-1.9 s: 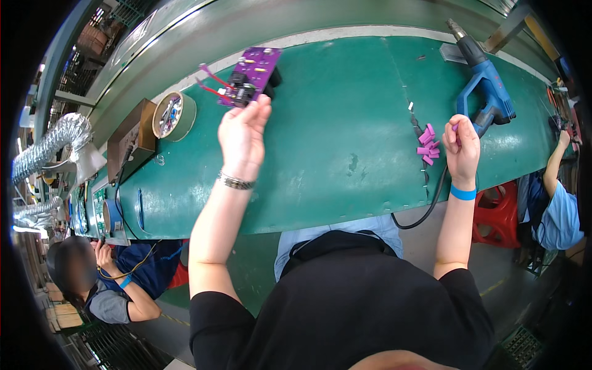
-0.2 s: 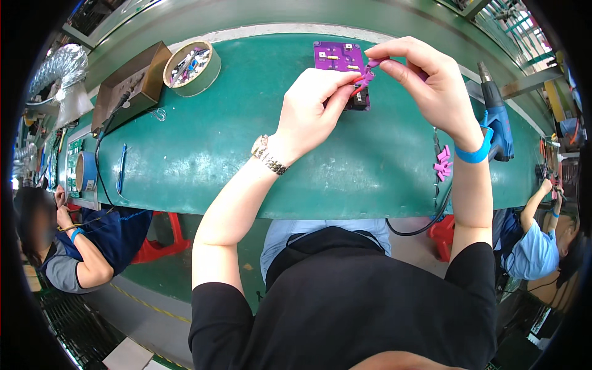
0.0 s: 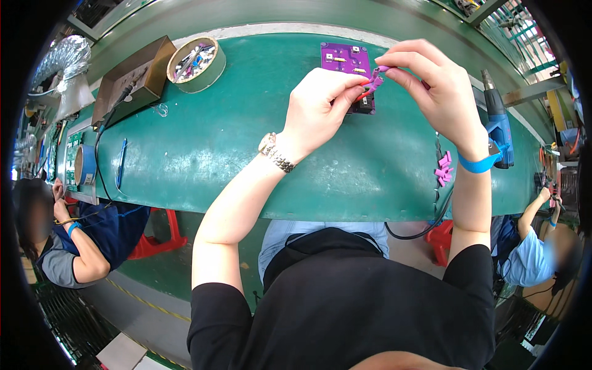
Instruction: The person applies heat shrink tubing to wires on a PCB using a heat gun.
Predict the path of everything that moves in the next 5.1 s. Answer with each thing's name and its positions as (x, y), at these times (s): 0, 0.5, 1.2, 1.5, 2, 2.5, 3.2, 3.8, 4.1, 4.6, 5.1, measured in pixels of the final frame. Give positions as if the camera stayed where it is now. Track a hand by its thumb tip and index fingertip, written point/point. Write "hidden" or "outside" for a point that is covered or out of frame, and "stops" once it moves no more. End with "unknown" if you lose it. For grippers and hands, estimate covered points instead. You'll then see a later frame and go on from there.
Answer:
purple circuit board with red wires: (348, 72) (348, 72) (348, 70) (349, 70) (355, 79) (359, 81) (355, 76) (355, 80) stops
pink heat shrink sleeve: (383, 68) (385, 61) (387, 61) (410, 53) (472, 94) (423, 77) (387, 54) (375, 72) (367, 81) hidden hidden
left hand: (359, 90)/(364, 81) (360, 90)/(363, 78) (359, 89)/(363, 78) (354, 89)/(359, 78) (340, 90)/(345, 81) (360, 82)/(362, 70) (359, 80)/(364, 68) (354, 82)/(357, 64) (345, 82)/(352, 67) (337, 92)/(338, 84) (334, 88)/(339, 73)
right hand: (397, 71)/(388, 59) (395, 62)/(382, 50) (399, 58)/(388, 53) (420, 56)/(411, 55) (472, 75)/(464, 70) (427, 77)/(421, 55) (397, 52)/(394, 32) (383, 72)/(377, 50) (371, 94)/(370, 69) (464, 146)/(464, 139) (459, 143)/(457, 135)

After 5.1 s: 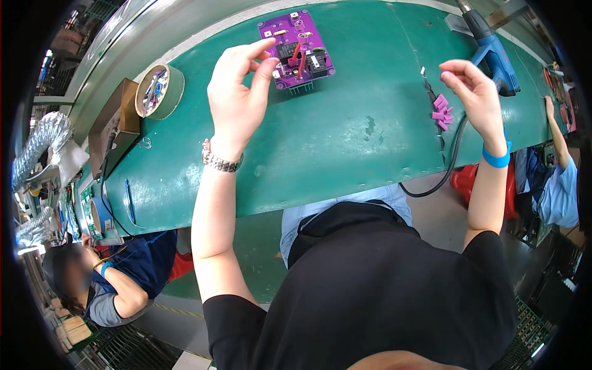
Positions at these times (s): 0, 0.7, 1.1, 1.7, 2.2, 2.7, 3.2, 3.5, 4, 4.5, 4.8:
purple circuit board with red wires: (296, 50) (287, 43) (287, 48) (291, 50) (294, 49) (294, 51) (296, 43) (293, 20) stops
blue heat gun: (495, 57) (495, 57) (495, 57) (495, 57) (495, 57) (492, 53) (503, 53) (530, 44) (535, 43) (493, 56) (466, 66)
pink heat shrink sleeve: hidden (314, 30) (299, 47) hidden hidden hidden hidden hidden hidden hidden hidden
left hand: (278, 64)/(276, 47) (314, 57)/(304, 47) (302, 62)/(290, 40) (298, 74)/(295, 68) (292, 77)/(293, 68) (272, 75)/(261, 66) (282, 64)/(282, 57) (279, 34)/(271, 27) (285, 30)/(283, 26) (285, 30)/(281, 23) (247, 45)/(244, 36)
right hand: (447, 76)/(443, 68) (326, 25)/(320, 11) (308, 48)/(299, 22) (384, 46)/(386, 24) (497, 85)/(503, 93) (492, 79)/(488, 89) (507, 75)/(502, 75) (524, 87)/(517, 77) (524, 107)/(519, 87) (493, 159)/(497, 119) (473, 170)/(478, 136)

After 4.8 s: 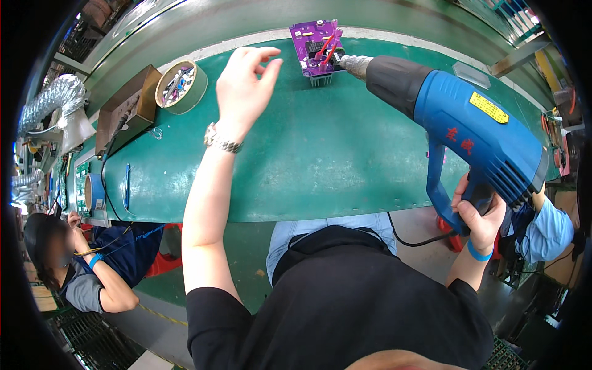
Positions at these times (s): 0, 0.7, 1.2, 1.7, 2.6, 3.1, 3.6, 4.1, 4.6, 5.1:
purple circuit board with red wires: (318, 49) (318, 49) (318, 49) (318, 49) (318, 49) (318, 49) (318, 49) (318, 49) (318, 49) (351, 78)
blue heat gun: (462, 118) (431, 114) (436, 120) (439, 123) (448, 122) (446, 126) (505, 104) (491, 89) (492, 94) (492, 94)
left hand: (278, 64)/(277, 54) (240, 89)/(240, 79) stops
right hand: (460, 204)/(468, 176) (446, 207)/(455, 180) (448, 207)/(460, 173) (450, 209)/(461, 176) (448, 208)/(457, 178) (449, 209)/(456, 178) (495, 179)/(493, 153) (493, 109)/(483, 108) (435, 81)/(444, 67) (377, 46)/(372, 58)

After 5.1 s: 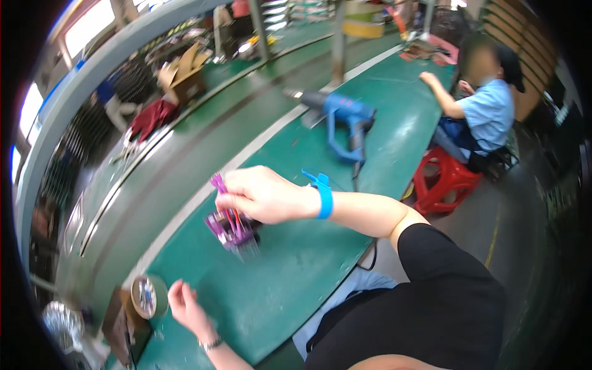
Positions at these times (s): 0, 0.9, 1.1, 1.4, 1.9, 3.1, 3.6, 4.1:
purple circuit board with red wires: (233, 228) (397, 102) (392, 103) (392, 103) (392, 103) (392, 103) hidden hidden
pink heat shrink sleeve: hidden hidden hidden (337, 194) (334, 195) hidden hidden (305, 152)
left hand: (185, 286)/(182, 282) (189, 286)/(186, 282) (189, 276)/(187, 272) (187, 280)/(184, 275) (189, 279)/(186, 274) (193, 277)/(192, 273) (194, 278)/(193, 274) unknown
right hand: (223, 201)/(231, 206) (407, 91)/(411, 93) (398, 84)/(400, 76) (348, 190)/(334, 183) (344, 193)/(338, 190) (306, 145)/(303, 155) (307, 143)/(301, 152) (308, 143)/(298, 146)

